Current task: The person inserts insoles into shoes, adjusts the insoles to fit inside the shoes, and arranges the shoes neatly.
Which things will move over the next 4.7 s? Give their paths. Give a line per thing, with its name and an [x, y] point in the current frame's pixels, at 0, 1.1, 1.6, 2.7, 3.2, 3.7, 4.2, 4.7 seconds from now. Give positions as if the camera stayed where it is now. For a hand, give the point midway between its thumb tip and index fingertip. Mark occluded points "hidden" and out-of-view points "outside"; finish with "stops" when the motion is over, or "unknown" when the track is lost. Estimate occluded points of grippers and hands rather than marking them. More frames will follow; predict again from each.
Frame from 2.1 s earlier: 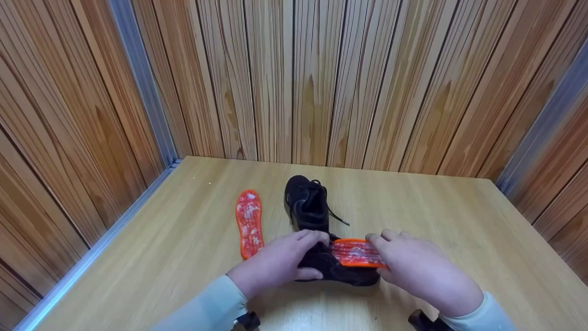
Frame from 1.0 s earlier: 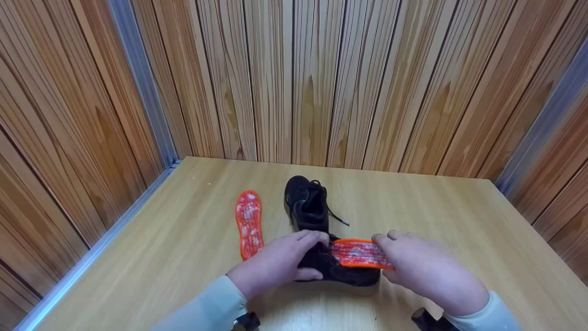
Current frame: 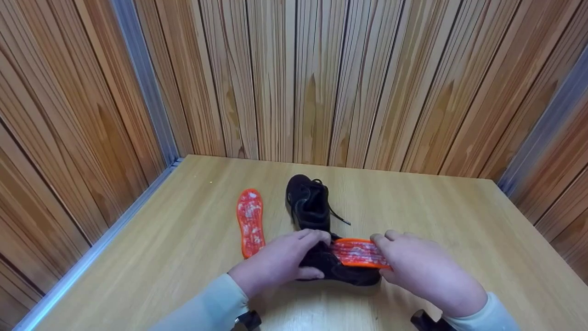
right hand: [381, 259] [373, 259] [377, 260] [382, 260] [379, 261] [376, 262] [372, 261] [369, 261]

